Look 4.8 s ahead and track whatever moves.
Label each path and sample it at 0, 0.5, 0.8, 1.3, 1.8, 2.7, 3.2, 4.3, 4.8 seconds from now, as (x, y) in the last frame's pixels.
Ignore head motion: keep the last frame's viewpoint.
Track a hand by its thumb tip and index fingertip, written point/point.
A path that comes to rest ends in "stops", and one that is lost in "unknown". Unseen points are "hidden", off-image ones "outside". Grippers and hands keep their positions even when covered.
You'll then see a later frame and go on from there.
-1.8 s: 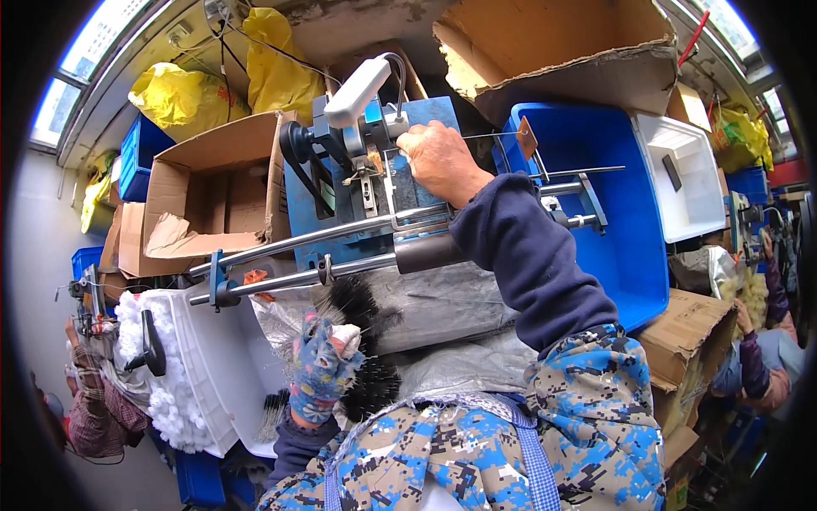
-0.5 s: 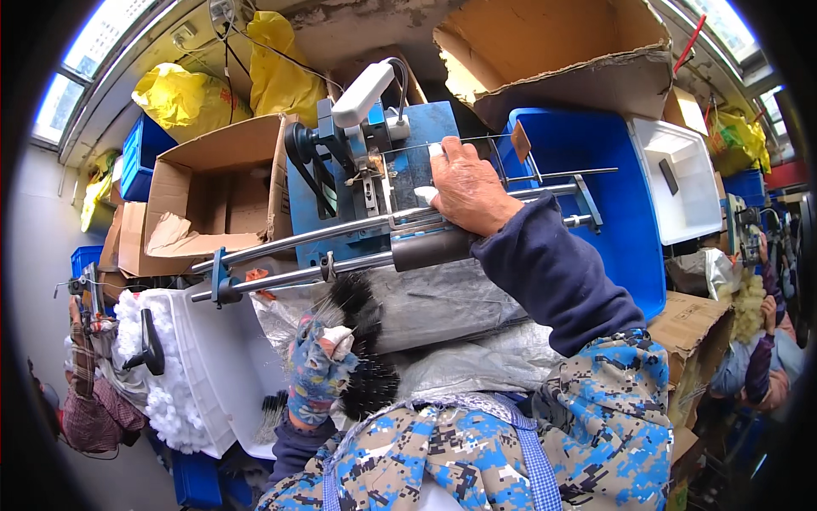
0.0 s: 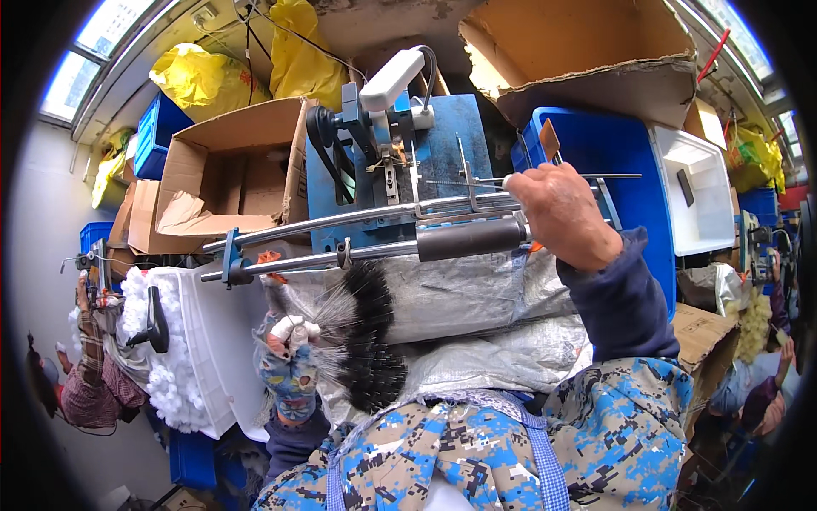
sliding metal guide with dark grip: (468, 239) (468, 239) (468, 239) (468, 239) (468, 239) (468, 239) (417, 247) (475, 240) (475, 240)
thin wire brush with black bristles: hidden (529, 176) (514, 143) (509, 140) (509, 142) (464, 136) (449, 135) hidden hidden
thin wire brush with black bristles: hidden hidden hidden hidden hidden hidden (400, 309) hidden (460, 154)
left hand: (303, 329)/(299, 316) (355, 320)/(353, 307) (341, 319)/(333, 294) (356, 331)/(351, 305) (362, 335)/(363, 311) (357, 328)/(363, 315) (371, 334)/(378, 318) (364, 328)/(364, 310) (328, 306)/(325, 294)
right hand: (517, 199)/(510, 195) (511, 206)/(484, 196) (446, 151)/(442, 147) (443, 149)/(440, 144) (444, 149)/(441, 145) (455, 178)/(468, 144) (403, 189)/(423, 143) (483, 300)/(461, 277) (473, 149)/(464, 134)

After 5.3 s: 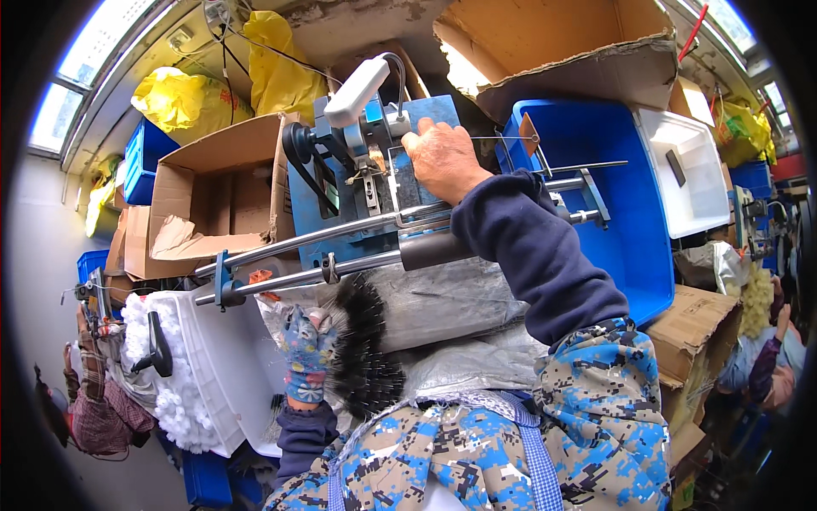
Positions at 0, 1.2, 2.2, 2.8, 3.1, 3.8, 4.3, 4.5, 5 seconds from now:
thin wire brush with black bristles: (483, 138) (435, 138) (474, 135) stops
left hand: (328, 327)/(321, 314) (376, 342)/(378, 329) (367, 340)/(375, 328) (369, 340)/(377, 328) (374, 341)/(380, 330) (384, 345)/(386, 331) stops
right hand: (418, 153)/(415, 148) (433, 179)/(443, 141) (412, 157)/(413, 153) stops

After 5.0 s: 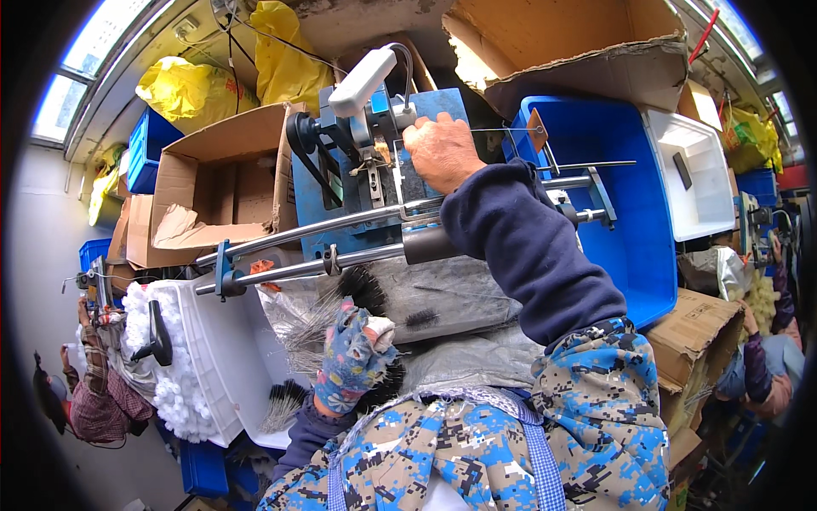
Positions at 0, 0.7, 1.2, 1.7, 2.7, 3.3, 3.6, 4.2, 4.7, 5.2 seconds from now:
sliding metal guide with dark grip: (437, 244) (444, 241) (401, 248) (448, 240) (442, 243) stops
thin wire brush with black bristles: (483, 129) (440, 133) (404, 139) (459, 131) hidden hidden hidden hidden hidden hidden
thin wire brush with black bristles: (408, 321) (408, 321) (408, 321) hidden hidden (497, 129) (487, 128) (487, 130) (497, 125) (437, 132)
left hand: (385, 342)/(391, 326) (378, 336)/(383, 327) (381, 346)/(383, 333) (336, 333)/(337, 321) (344, 327)/(342, 315) (330, 317)/(327, 296) (328, 325)/(326, 307) (362, 340)/(361, 317) (364, 342)/(361, 320) (378, 341)/(374, 320)
right hand: (417, 150)/(415, 145) (440, 182)/(450, 144) (391, 188)/(410, 143) (446, 177)/(457, 149) (428, 246)/(407, 220) (430, 140)/(425, 135) (424, 146)/(419, 141) (424, 146)/(418, 141) (434, 153)/(435, 134) (434, 181)/(447, 139)

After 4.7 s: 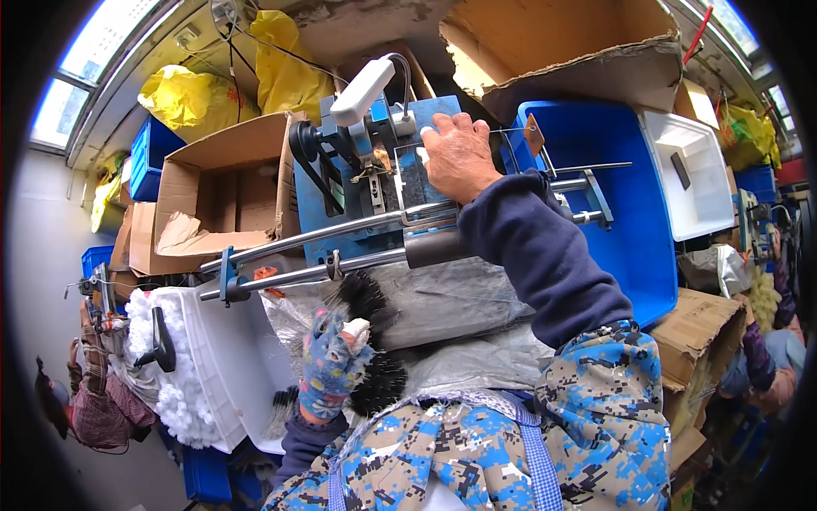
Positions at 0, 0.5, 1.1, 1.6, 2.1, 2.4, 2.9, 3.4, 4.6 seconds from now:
thin wire brush with black bristles: (492, 130) (433, 139) (422, 142) hidden hidden hidden hidden hidden hidden
thin wire brush with black bristles: hidden (385, 318) (385, 318) (385, 318) (412, 316) (483, 235) (478, 132) (479, 131) (441, 139)
left hand: (366, 346)/(362, 325) (379, 346)/(375, 324) (368, 348)/(365, 327) (373, 349)/(370, 328) (392, 353)/(383, 322) (366, 341)/(359, 324) (339, 338)/(332, 317) (340, 332)/(335, 317) (358, 327)/(358, 311)
right hand: (431, 160)/(431, 141) (431, 187)/(443, 146) (419, 192)/(432, 152) (474, 148)/(468, 142) (452, 327)/(426, 300) (449, 260)/(420, 258) (415, 154)/(413, 151) (411, 159)/(408, 156) (438, 189)/(451, 148)

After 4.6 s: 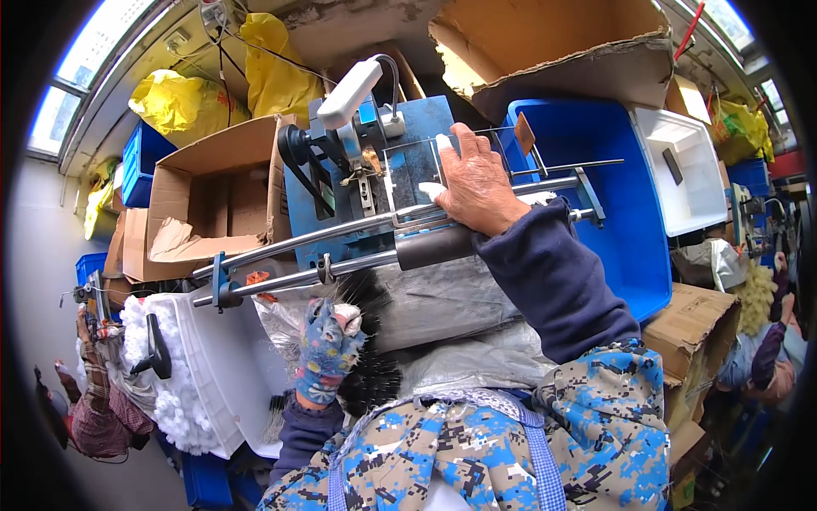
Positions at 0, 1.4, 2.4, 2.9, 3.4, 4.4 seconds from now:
thin wire brush with black bristles: hidden hidden (494, 220) (470, 133) stops
left hand: (353, 328)/(352, 312) (356, 336)/(353, 324) (350, 337)/(346, 321) (333, 331)/(326, 316) (345, 328)/(340, 314) (363, 332)/(363, 322)
right hand: (431, 189)/(444, 148) (463, 141)/(460, 124) (476, 202)/(454, 201) (410, 154)/(404, 153) stops

